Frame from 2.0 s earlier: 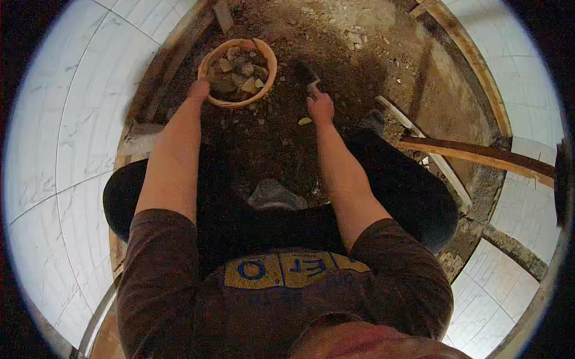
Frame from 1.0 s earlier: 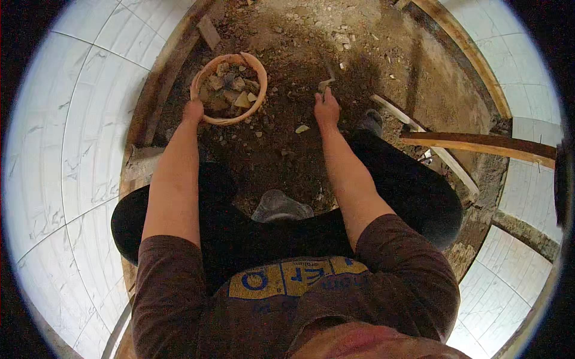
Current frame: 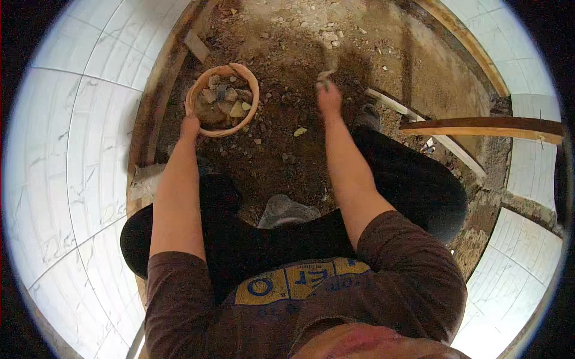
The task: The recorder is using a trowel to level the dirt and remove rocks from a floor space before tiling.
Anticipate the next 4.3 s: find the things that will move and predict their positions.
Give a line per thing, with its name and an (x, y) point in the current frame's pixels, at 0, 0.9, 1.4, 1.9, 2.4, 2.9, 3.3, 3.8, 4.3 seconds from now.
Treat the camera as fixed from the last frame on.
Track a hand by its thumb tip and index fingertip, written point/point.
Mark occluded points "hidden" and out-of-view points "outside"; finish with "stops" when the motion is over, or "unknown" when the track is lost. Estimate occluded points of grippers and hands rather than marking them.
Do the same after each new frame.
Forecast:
metal hand trowel: (327, 72) (311, 84) (349, 80) (342, 64) (352, 73) (372, 69) (351, 81) (387, 73) (383, 63)
orange plastic bucket of rubble: (223, 100) (261, 90) (235, 96) (236, 97) (237, 92) (237, 93) (261, 100) (259, 97) (247, 91)
left hand: (208, 110)/(208, 114) (234, 96)/(233, 107) (207, 108)/(204, 115) (209, 113)/(206, 116) (208, 117)/(202, 114) (209, 108)/(206, 110) (233, 106)/(234, 117) (229, 104)/(230, 114) (218, 100)/(218, 109)
right hand: (334, 83)/(342, 82) (311, 89)/(320, 86) (351, 83)/(351, 84) (345, 72)/(344, 72) (361, 80)/(356, 79) (381, 75)/(380, 74) (363, 84)/(361, 85) (383, 88)/(387, 82) (371, 77)/(378, 71)

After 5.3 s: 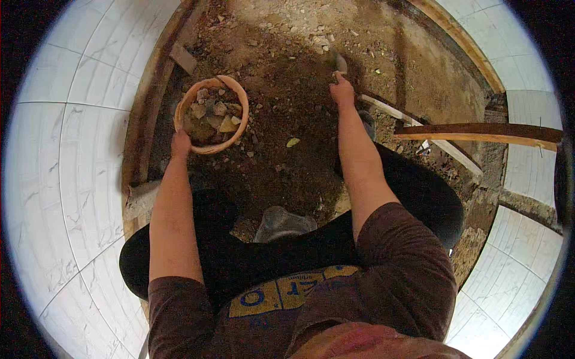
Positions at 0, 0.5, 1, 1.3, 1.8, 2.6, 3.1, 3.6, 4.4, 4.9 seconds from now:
metal hand trowel: (341, 67) (358, 81) (352, 79) (333, 69) (336, 70) (306, 82) (324, 84) (270, 95) (371, 62) (349, 56)
orange plastic bucket of rubble: (212, 115) (239, 114) (232, 115) (220, 117) (221, 113) (232, 112) (236, 114) (225, 115) (229, 115) (232, 116)
left hand: (187, 131)/(181, 134) (212, 124)/(209, 129) (204, 124)/(203, 131) (194, 133)/(189, 134) (196, 133)/(192, 133) (207, 128)/(201, 131) (208, 125)/(203, 128) (194, 128)/(193, 135) (202, 127)/(197, 128) (204, 130)/(200, 132)
right hand: (333, 86)/(338, 73) (350, 97)/(359, 88) (342, 98)/(348, 86) (333, 88)/(338, 76) (330, 92)/(335, 79) (312, 105)/(309, 88) (318, 104)/(321, 87) (280, 107)/(281, 97) (372, 68)/(374, 69) (354, 69)/(352, 60)

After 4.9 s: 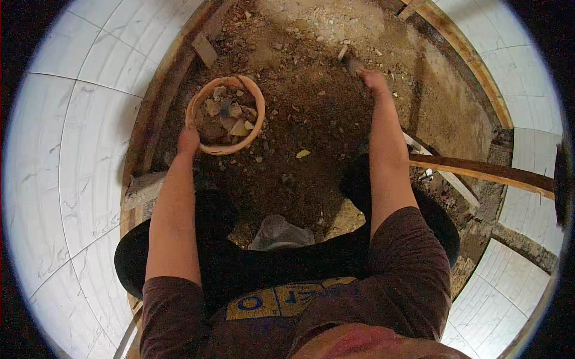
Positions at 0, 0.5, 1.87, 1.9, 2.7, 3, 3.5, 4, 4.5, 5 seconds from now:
metal hand trowel: (355, 66) (350, 58) (348, 68) (371, 68) (367, 69) (322, 65) (289, 81) (302, 105) (306, 101) (291, 116)
orange plastic bucket of rubble: (226, 115) (217, 116) (200, 139) (218, 128) (221, 122) (226, 117) (226, 115) (226, 112) stops
left hand: (195, 128)/(189, 129) (186, 132)/(179, 131) (169, 150)/(169, 155) (179, 143)/(178, 148) (190, 130)/(186, 133) (196, 131)/(188, 129) (194, 122)/(193, 129) stops
right hand: (359, 80)/(357, 71) (354, 65)/(355, 66) (341, 84)/(349, 77) (351, 82)/(357, 75) (359, 81)/(365, 73) (307, 80)/(315, 71) (296, 90)/(297, 88) (294, 112)/(299, 111) (302, 107)/(302, 106) (296, 113)/(291, 113)

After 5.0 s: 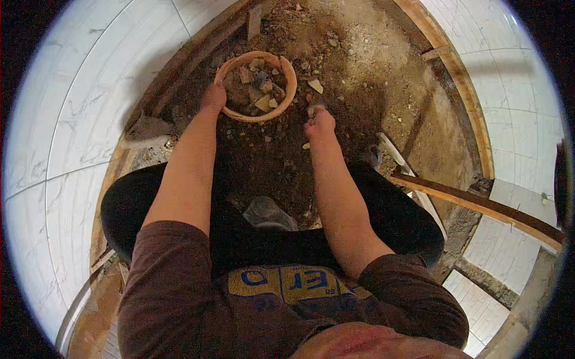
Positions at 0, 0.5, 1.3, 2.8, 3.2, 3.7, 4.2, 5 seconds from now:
metal hand trowel: (315, 109) (334, 107) (321, 80) (372, 87) (349, 60) (334, 66) (325, 85) (317, 66)
orange plastic bucket of rubble: (256, 86) (276, 87) (259, 88) (249, 86) (235, 89) (248, 86) (252, 87) (255, 91)
left hand: (220, 82)/(216, 92) (244, 79)/(237, 87) (227, 79)/(222, 89) (215, 88)/(207, 97) (217, 83)/(204, 99) (214, 86)/(202, 93) (218, 87)/(205, 95) (222, 93)/(210, 97)
right hand: (321, 108)/(316, 107) (340, 112)/(339, 112) (328, 84)/(327, 82) (363, 96)/(367, 99) (360, 78)/(364, 77) (324, 78)/(332, 75) (321, 92)/(318, 93) (332, 89)/(334, 81)

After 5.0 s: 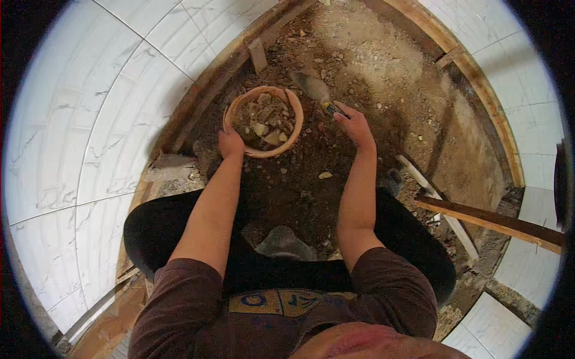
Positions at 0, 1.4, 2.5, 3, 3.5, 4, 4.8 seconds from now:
metal hand trowel: (315, 90) (323, 98) (319, 80) (305, 86) (342, 107) (412, 121) (342, 104)
orange plastic bucket of rubble: (263, 121) (265, 119) (261, 117) (261, 118) (255, 122) (264, 118) (247, 121)
left hand: (230, 127)/(221, 131) (224, 124)/(216, 129) (225, 126)/(217, 131) (225, 122)/(218, 129) (225, 124)/(218, 130) (228, 120)/(221, 127) (216, 126)/(207, 131)
right hand: (333, 113)/(335, 103) (318, 121)/(315, 106) (319, 107)/(321, 93) (318, 115)/(316, 99) (344, 119)/(350, 110) (400, 123)/(403, 124) (333, 113)/(340, 112)

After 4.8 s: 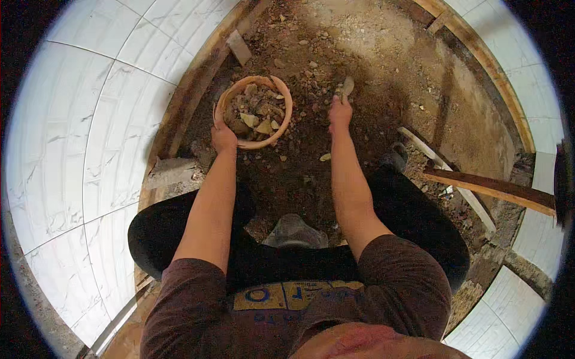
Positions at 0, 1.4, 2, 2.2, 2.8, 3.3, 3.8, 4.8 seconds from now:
metal hand trowel: (347, 87) (349, 91) (370, 77) (355, 89) (334, 91) (311, 79) (366, 72) (332, 72)
right hand: (338, 97)/(346, 96) (364, 104)/(368, 98) (365, 94)/(372, 90) (348, 103)/(357, 101) (336, 98)/(340, 96) (329, 100)/(329, 85) (355, 86)/(365, 83) (351, 91)/(349, 87)

